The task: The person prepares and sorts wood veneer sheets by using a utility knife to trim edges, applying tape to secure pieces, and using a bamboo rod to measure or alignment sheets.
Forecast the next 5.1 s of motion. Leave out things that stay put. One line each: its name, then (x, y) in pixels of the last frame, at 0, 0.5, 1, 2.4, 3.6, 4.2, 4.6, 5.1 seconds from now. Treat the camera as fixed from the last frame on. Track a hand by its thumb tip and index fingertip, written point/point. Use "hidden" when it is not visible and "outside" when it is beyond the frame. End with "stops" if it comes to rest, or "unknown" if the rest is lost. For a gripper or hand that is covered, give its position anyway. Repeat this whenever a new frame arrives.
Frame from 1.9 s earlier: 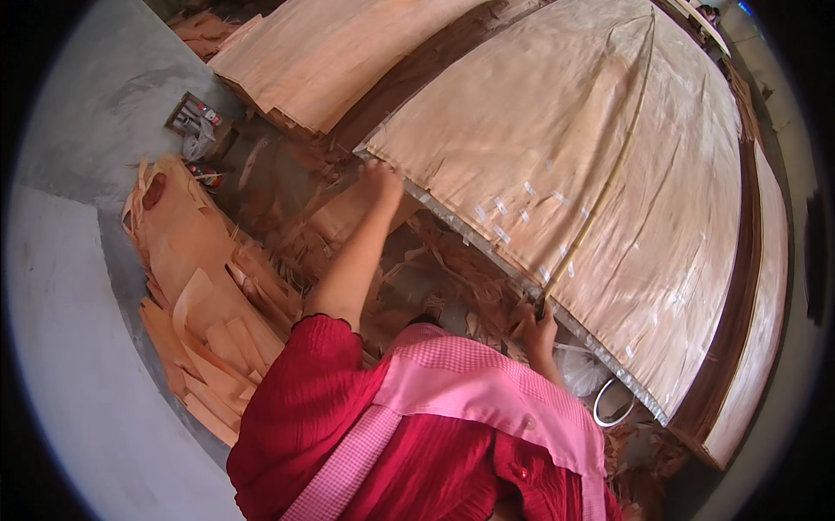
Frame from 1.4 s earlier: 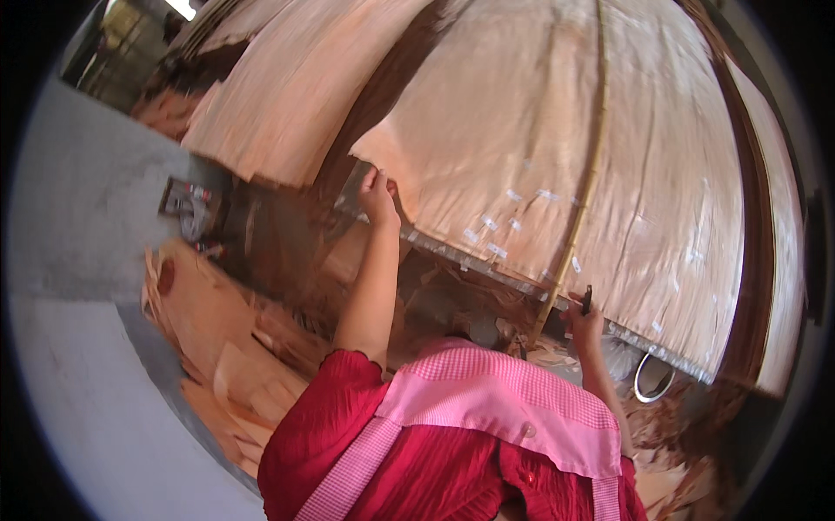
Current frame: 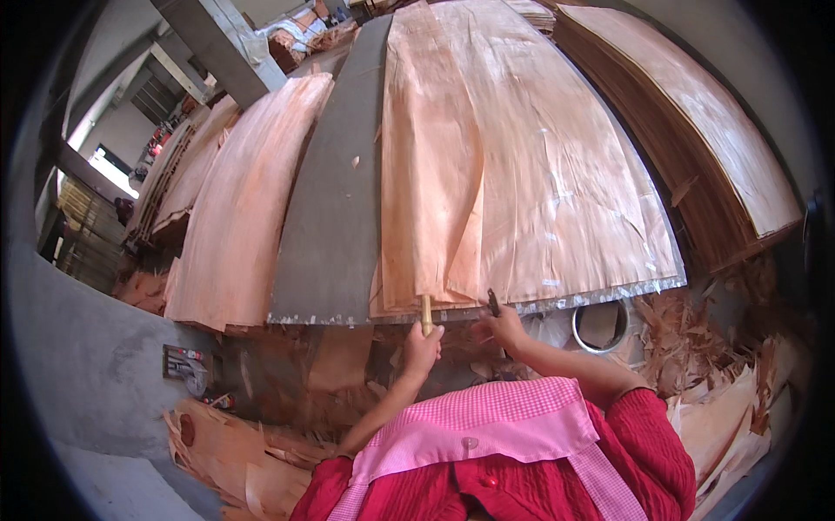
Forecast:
long bamboo rod: (427, 313) hidden hidden (806, 234) hidden hidden hidden (783, 248)
black utility knife: (496, 310) (576, 247) (709, 233) hidden (793, 215) (795, 215) (785, 227) (785, 228)
taped wood veneer sheet: (502, 163) (528, 163) (592, 162) (762, 147) (756, 152) (755, 155) (751, 153) (756, 180)
left hand: (443, 326)/(437, 333) (542, 343)/(541, 333) (597, 211)/(581, 163) (766, 203)/(760, 197) (752, 232)/(750, 231) (743, 235)/(738, 237) (739, 234)/(733, 238) (735, 230)/(730, 233)
right hand: (479, 305)/(481, 300) (559, 243)/(557, 244) (703, 228)/(700, 229) (806, 207)/(805, 208) (792, 217)/(791, 215) (796, 216)/(795, 210) (784, 228)/(783, 225) (784, 229)/(783, 225)

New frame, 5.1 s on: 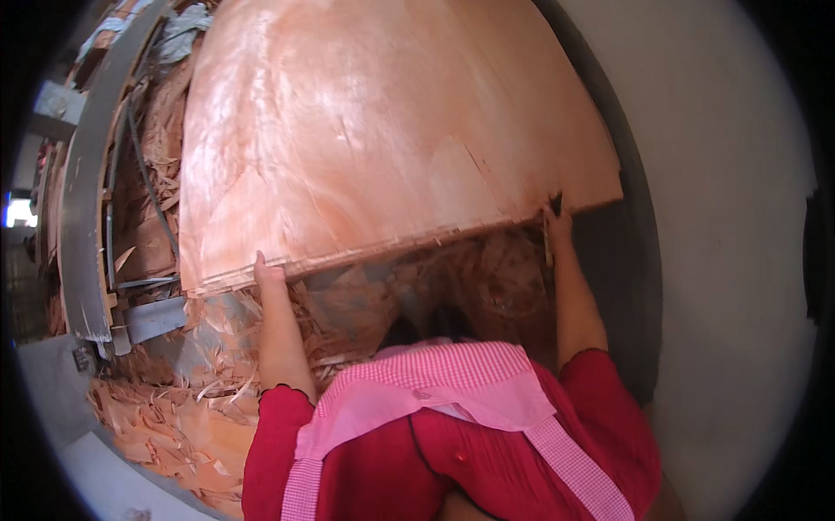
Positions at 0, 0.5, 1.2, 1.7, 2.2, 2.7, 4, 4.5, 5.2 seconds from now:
long bamboo rod: (547, 242) hidden hidden hidden hidden (597, 215) (384, 20) (401, 38) (443, 95)
black utility knife: (556, 204) (552, 199) (565, 194) (567, 193) (563, 200) (607, 239) (481, 144) (483, 171) (483, 238)
taped wood veneer sheet: (385, 111) (396, 129) (350, 145) (350, 130) (381, 125) (382, 79) (262, 95) stops
left hand: (258, 249)/(263, 248) (262, 262)/(267, 268) (281, 266)/(290, 272) (259, 262)/(265, 264) (270, 257)/(270, 263) (350, 268)/(350, 238) (248, 309)/(233, 288) (246, 305)/(236, 283) (237, 305)/(221, 284)
right hand: (545, 208)/(548, 197) (542, 200)/(550, 192) (551, 195)/(558, 189) (555, 192)/(561, 186) (551, 200)/(559, 195) (597, 234)/(605, 236) (467, 145)/(473, 156) (468, 170)/(473, 176) (469, 236)/(469, 244)

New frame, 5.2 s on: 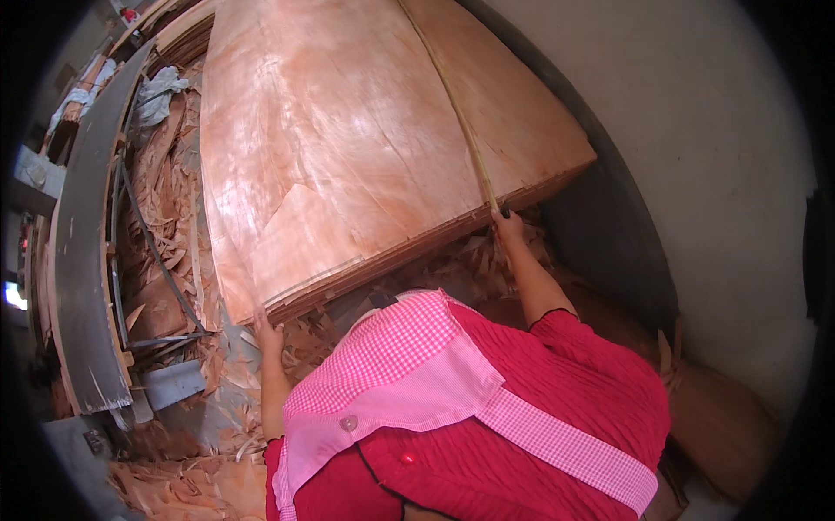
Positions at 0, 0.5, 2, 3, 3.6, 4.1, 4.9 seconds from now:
long bamboo rod: (451, 104) (310, 71) (64, 291) (54, 366) (61, 388) (74, 388) (73, 385)
black utility knife: (505, 212) (404, 192) (109, 329) (78, 392) (86, 425) (101, 400) (86, 400)
wrinkled wood veneer sheet: hidden hidden (73, 329) (73, 329) (73, 329) (73, 329) (72, 381)
left hand: (279, 327)/(260, 307) (296, 386)/(279, 373) (225, 491)/(225, 490) (155, 491)/(158, 492) (84, 434)/(87, 431) (89, 430)/(90, 432) (86, 424)/(88, 427)
right hand: (493, 213)/(495, 221) (393, 192)/(398, 200) (100, 320)/(103, 323) (72, 385)/(75, 387) (84, 423)/(86, 424) (99, 402)/(102, 400) (86, 400)/(87, 398)

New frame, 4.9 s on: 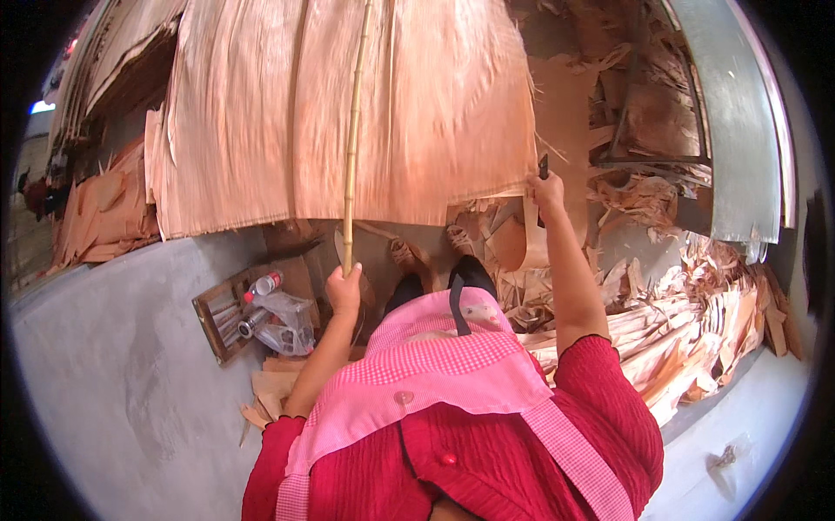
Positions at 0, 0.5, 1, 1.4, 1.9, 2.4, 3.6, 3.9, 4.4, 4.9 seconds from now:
long bamboo rod: (355, 111) (363, 105) (384, 236) (410, 221) (474, 188) (697, 312) (753, 266) (755, 259) (760, 251) (771, 195)
black utility knife: (543, 180) (533, 171) (313, 152) (302, 185) (484, 116) (745, 239) (773, 232) (774, 227) (783, 213) (785, 210)
wrinkled wood veneer sheet: (346, 98) (337, 93) (307, 31) (335, 18) outside (678, 102) (770, 170) (768, 170) (769, 173) (773, 164)
left hand: (358, 265)/(352, 277) (366, 261)/(363, 273) (387, 276)/(371, 254) (403, 220)/(395, 208) (463, 217)/(469, 217) (595, 200)/(589, 195) (740, 220)/(745, 203) (746, 228)/(743, 214) (784, 223)/(783, 216) (752, 251)/(759, 235)
right hand: (526, 179)/(531, 175) (521, 152)/(523, 155) (315, 155)/(309, 151) (291, 191)/(292, 183) (441, 91)/(452, 113) (730, 242)/(725, 242) (768, 231)/(766, 233) (770, 223)/(768, 224) (784, 207)/(777, 207) (781, 208)/(781, 208)

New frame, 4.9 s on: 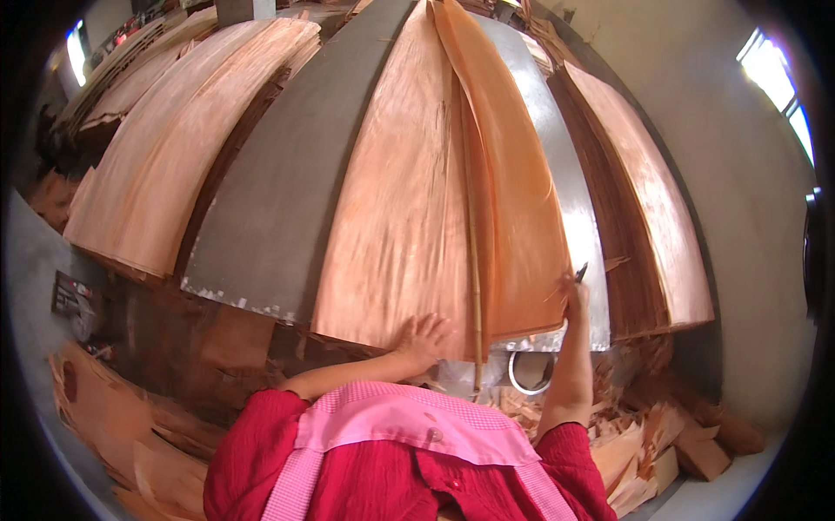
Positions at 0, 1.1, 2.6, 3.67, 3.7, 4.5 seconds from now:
long bamboo rod: (474, 254) (484, 232) (203, 150) (490, 189) (495, 192) (520, 226)
black utility knife: (578, 276) (497, 353) (397, 326) (498, 330) (504, 333) (517, 352)
wrinkled wood veneer sheet: (450, 195) (452, 193) (432, 198) (474, 217) (474, 217) (462, 213)
left hand: (438, 363)/(451, 331) (437, 323)/(438, 311) (104, 383)/(103, 378) (479, 247)/(483, 254) (486, 250)/(489, 257) (363, 183)/(349, 187)
right hand: (564, 277)/(564, 278) (479, 356)/(495, 342) (387, 324)/(387, 319) (490, 309)/(482, 306) (497, 313)/(489, 311) (514, 335)/(504, 343)

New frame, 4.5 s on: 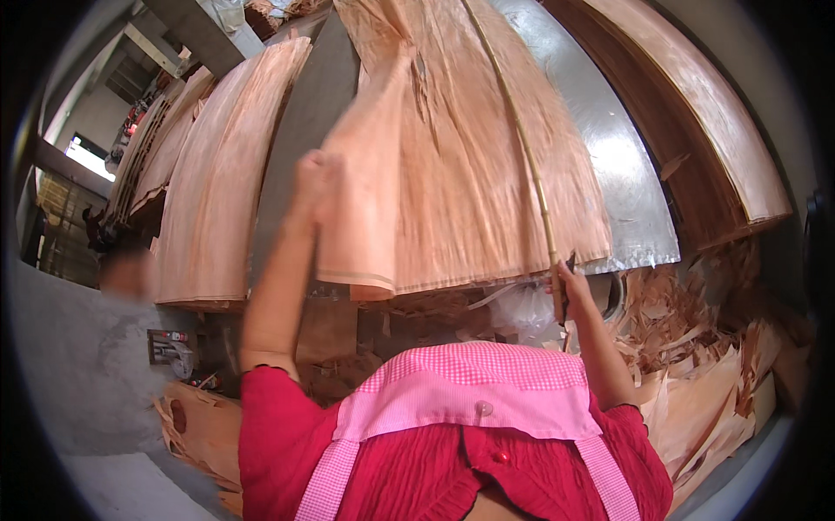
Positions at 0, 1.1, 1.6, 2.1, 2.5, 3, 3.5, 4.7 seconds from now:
long bamboo rod: (526, 143) (437, 120) (445, 153) (500, 253) (547, 205) (582, 236) (582, 212) (545, 173)
black utility knife: (568, 280) (578, 231) (453, 214) (511, 198) (540, 178) (597, 235) (599, 280) (564, 224)
wrinkled wood veneer sheet: (450, 150) (400, 139) (395, 133) (352, 163) (354, 160) (394, 159) (400, 170) (350, 164)
left hand: (339, 159)/(330, 167) (474, 264)/(477, 272) (465, 310)/(469, 294) (509, 281)/(488, 242) (343, 300)/(360, 297) (300, 292)/(313, 282) (319, 328)/(309, 327) (269, 284)/(268, 284)
right hand: (560, 261)/(553, 273) (568, 229)/(581, 225) (464, 218)/(457, 210) (494, 206)/(509, 213) (516, 161)/(521, 174) (578, 238)/(579, 243) (584, 279)/(588, 283) (549, 226)/(556, 231)

